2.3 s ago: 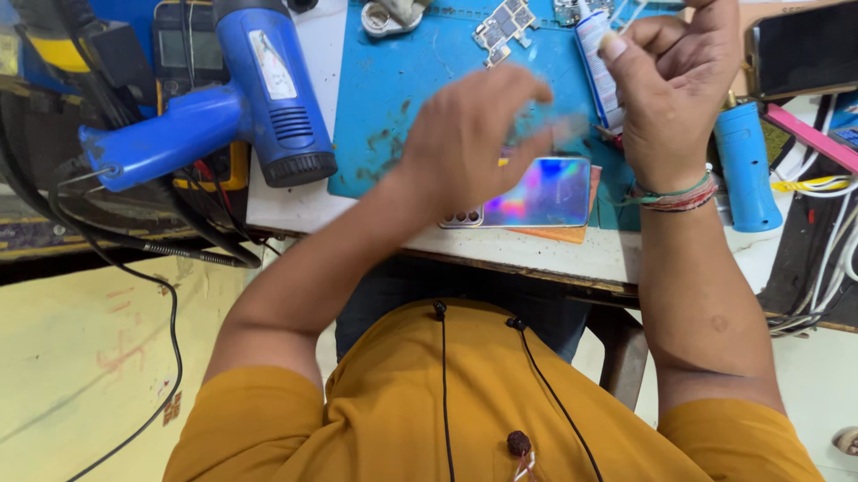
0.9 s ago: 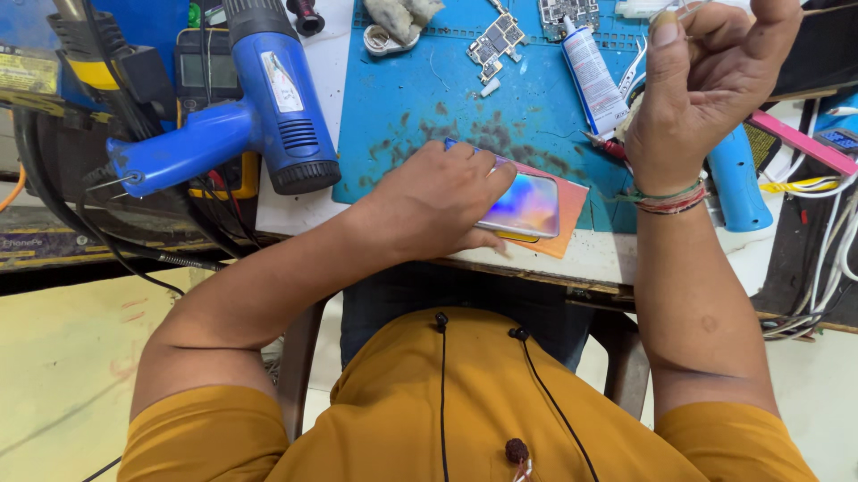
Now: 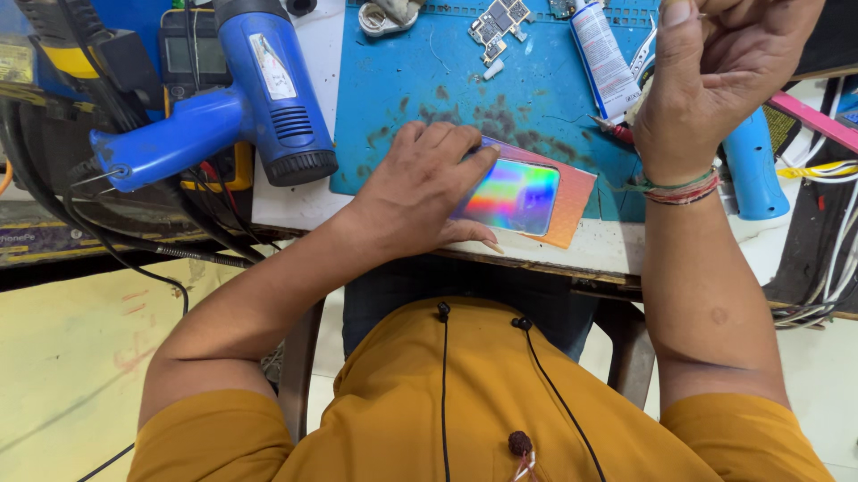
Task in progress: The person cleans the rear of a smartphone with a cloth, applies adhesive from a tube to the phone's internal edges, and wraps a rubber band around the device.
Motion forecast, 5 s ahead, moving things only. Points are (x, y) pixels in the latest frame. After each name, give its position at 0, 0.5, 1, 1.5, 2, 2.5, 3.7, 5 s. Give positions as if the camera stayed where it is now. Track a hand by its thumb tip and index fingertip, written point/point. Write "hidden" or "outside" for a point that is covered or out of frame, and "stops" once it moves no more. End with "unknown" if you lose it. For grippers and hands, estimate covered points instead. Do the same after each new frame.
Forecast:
smartphone with iridescent back and yellow-backed screen: (488, 191) (487, 190) (490, 188) (507, 167) (470, 87) (451, 118) (452, 129) (543, 214)
small SIM card tray: hidden hidden hidden hidden (646, 7) (573, 149) (573, 195) hidden
left hand: (495, 246)/(491, 150) (493, 245)/(491, 151) (477, 233)/(498, 173) (472, 170)/(502, 139) (474, 98)/(492, 77) (463, 135)/(466, 122) (467, 158)/(470, 136) (457, 152)/(582, 223)
right hand: (668, 16)/outside (653, 28)/outside (657, 24)/outside (663, 18)/outside (625, 39)/outside (561, 166)/(592, 134) (557, 201)/(594, 188) (568, 151)/(595, 80)

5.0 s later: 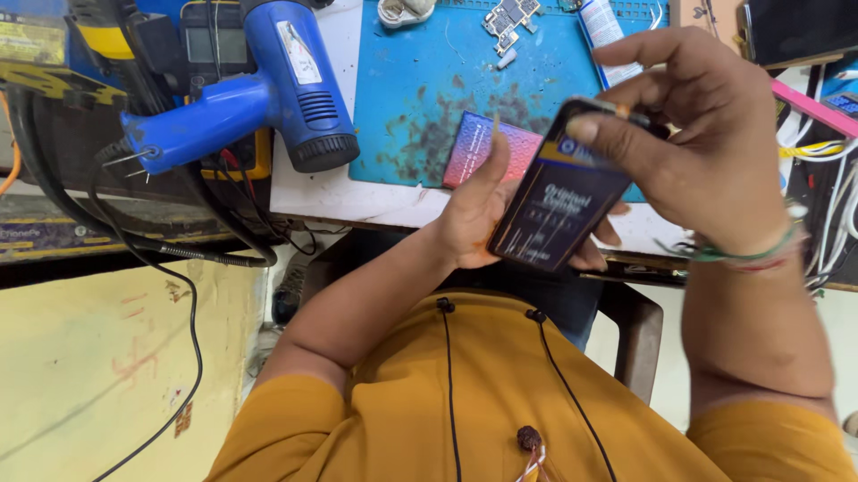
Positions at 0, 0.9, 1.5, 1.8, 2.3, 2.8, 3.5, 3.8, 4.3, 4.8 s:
smartphone with iridescent back and yellow-backed screen: (568, 185) (529, 121) (531, 124) (532, 125) (533, 127) (533, 125) (540, 134) stops
left hand: (481, 129)/(602, 197) (448, 97)/(558, 114) (451, 99)/(558, 115) (452, 101)/(555, 110) (453, 103)/(559, 113) (455, 102)/(563, 126) (469, 108)/(566, 130) (469, 106)/(560, 122) stops
right hand: (593, 121)/(621, 51) (497, 270)/(510, 219) (499, 276)/(513, 222) (498, 268)/(512, 216) (500, 270)/(518, 219) (495, 252)/(524, 190) (512, 243)/(542, 177) (523, 227)/(561, 140) (534, 226)/(563, 139) (529, 241)/(556, 152)

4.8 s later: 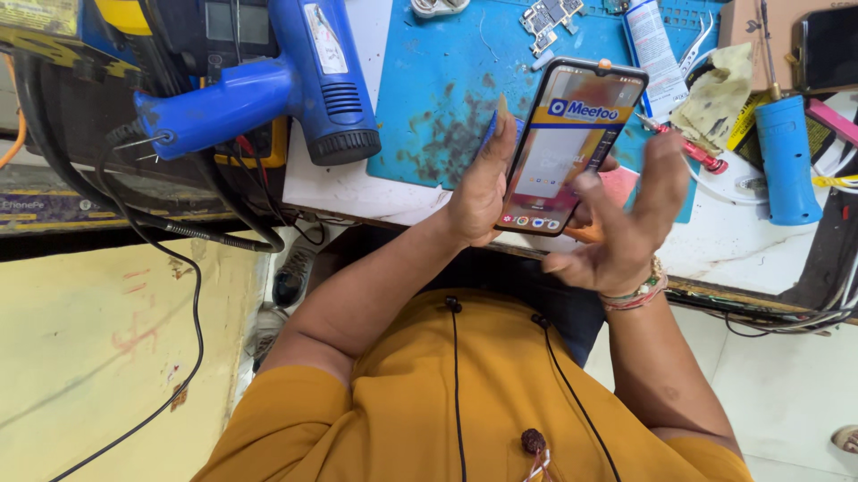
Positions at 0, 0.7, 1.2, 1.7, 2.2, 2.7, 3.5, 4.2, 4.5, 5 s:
blue and white adhesive tube: (656, 56) (656, 56) (656, 56) (656, 56) (656, 56) (656, 56) (656, 56) (656, 56) (656, 56) (676, 53)
flat orange and purple Aurora box: (613, 187) (613, 187) (613, 187) (585, 194) (561, 200) stops
left hand: (496, 117)/(591, 133) (497, 111)/(591, 132) (490, 113)/(587, 138) (559, 180)/(571, 154) (551, 200)/(585, 106) (544, 203)/(568, 103) (514, 197)/(511, 82) (408, 193)/(415, 173) (433, 245)/(446, 224) (565, 287)/(579, 263)
right hand: (546, 255)/(583, 167) (559, 244)/(598, 168) (600, 210)/(631, 178) (615, 213)/(641, 182) (648, 191)/(673, 171) (652, 156)/(681, 139) (676, 158)/(689, 152) (521, 199)/(547, 150) (559, 158)/(602, 119) (681, 74)/(694, 50)

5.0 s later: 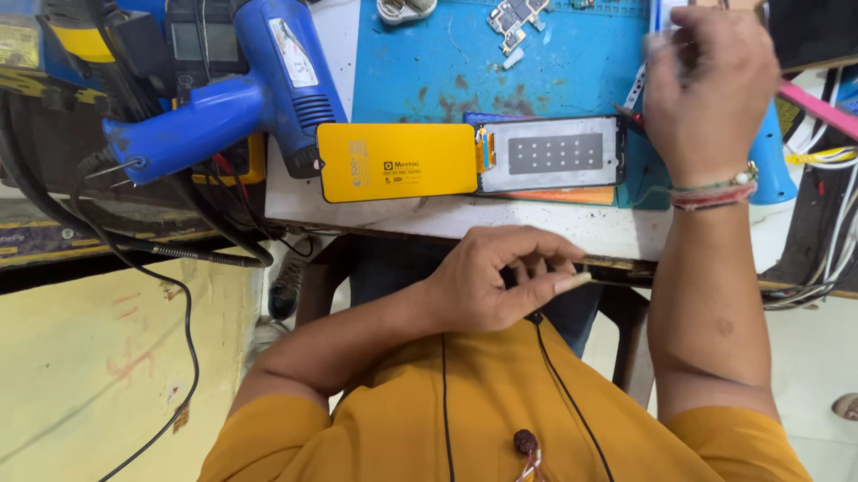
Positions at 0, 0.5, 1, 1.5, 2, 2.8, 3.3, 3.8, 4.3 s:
blue and white adhesive tube: (661, 33) (765, 29) (556, 252) (562, 230) (602, 130) (555, 133) (560, 131) (554, 135) (555, 136)
left hand: (562, 282)/(575, 256) (559, 274)/(572, 250) (516, 219)/(548, 203) (507, 195)/(526, 189) (566, 269)/(536, 255) (535, 237)/(525, 233) stops
right hand: (667, 55)/(679, 30) (741, 15)/(754, 11) (592, 248)/(564, 237) (582, 253)/(582, 228) (608, 141)/(630, 120) (549, 136)/(571, 114) (557, 131)/(579, 119) (551, 134)/(574, 118) (551, 135)/(573, 123)

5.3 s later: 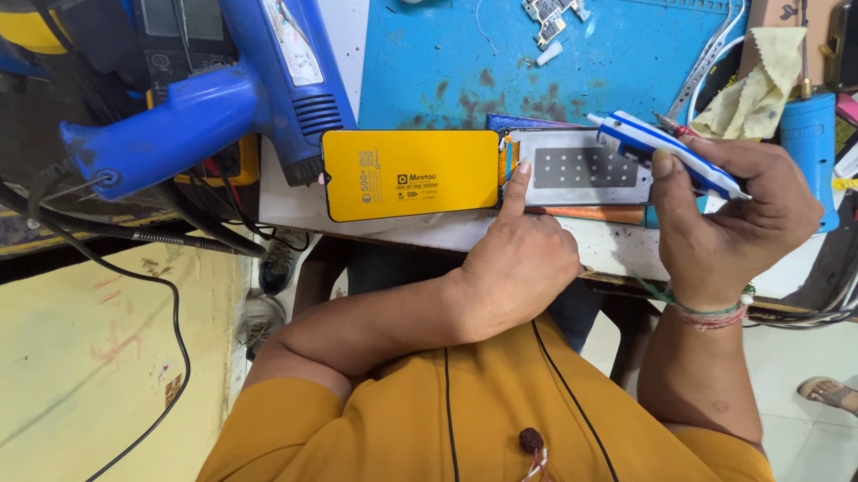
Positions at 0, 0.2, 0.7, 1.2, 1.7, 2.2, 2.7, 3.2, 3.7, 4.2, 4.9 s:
blue and white adhesive tube: (668, 155) (639, 162) (628, 162) (657, 162) (700, 166) (747, 174) (756, 196) (755, 201) (747, 207) (730, 215) (729, 254)
left hand: (545, 260)/(537, 253) (546, 259)/(536, 253) (546, 259)/(538, 251) (547, 260)/(537, 254) (544, 260)/(536, 256) (544, 263)/(537, 257) (557, 273)/(539, 267) (567, 285)/(538, 265) stops
right hand: (666, 165)/(689, 157) (643, 166)/(668, 161) (630, 163)/(656, 162) (662, 172)/(682, 163) (701, 186)/(725, 175) (747, 200)/(775, 188) (753, 211)/(781, 207) (753, 226)/(779, 215) (748, 231)/(773, 221) (732, 240)/(755, 233) (732, 270)/(753, 267)

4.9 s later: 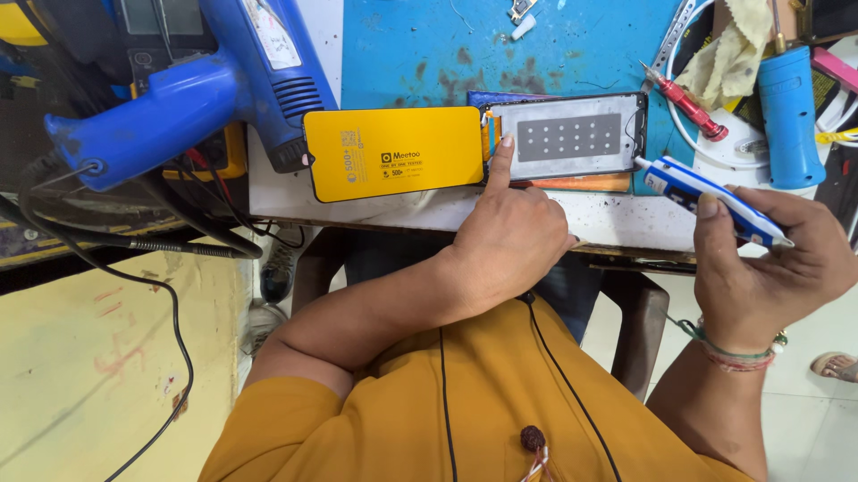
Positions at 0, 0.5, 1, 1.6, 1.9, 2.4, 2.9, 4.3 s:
blue and white adhesive tube: (713, 201) (725, 210) (728, 200) (724, 211) (732, 209) (610, 158) (574, 165) (578, 162)
left hand: (564, 249)/(527, 234) (564, 249)/(527, 234) (564, 249)/(527, 235) (565, 247)/(529, 232) (569, 248)/(533, 230) (509, 69)/(504, 72) (528, 76)/(524, 83) (527, 63)/(519, 69)
right hand: (718, 216)/(738, 211) (725, 226)/(749, 220) (726, 222)/(752, 216) (723, 225)/(748, 221) (734, 223)/(765, 215) (610, 155)/(631, 149) (573, 161)/(592, 152) (573, 161)/(596, 151)

